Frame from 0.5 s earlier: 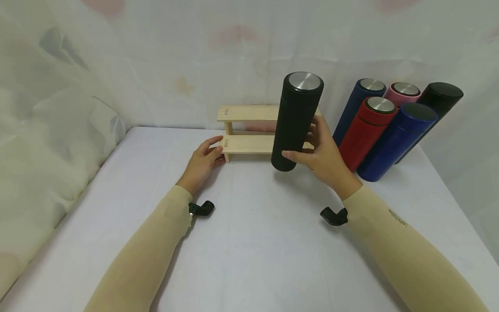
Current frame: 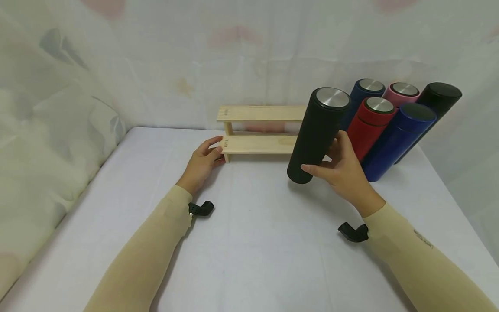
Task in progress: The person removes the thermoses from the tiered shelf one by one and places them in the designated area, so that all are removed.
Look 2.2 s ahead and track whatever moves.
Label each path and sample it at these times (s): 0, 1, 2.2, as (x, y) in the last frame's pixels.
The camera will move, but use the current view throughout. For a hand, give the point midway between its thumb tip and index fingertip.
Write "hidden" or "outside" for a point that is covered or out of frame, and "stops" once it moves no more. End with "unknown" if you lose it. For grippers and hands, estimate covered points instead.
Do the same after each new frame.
black thermos with silver lid: (317, 135) (362, 156) (367, 159)
right hand: (308, 148) (352, 164) (357, 165)

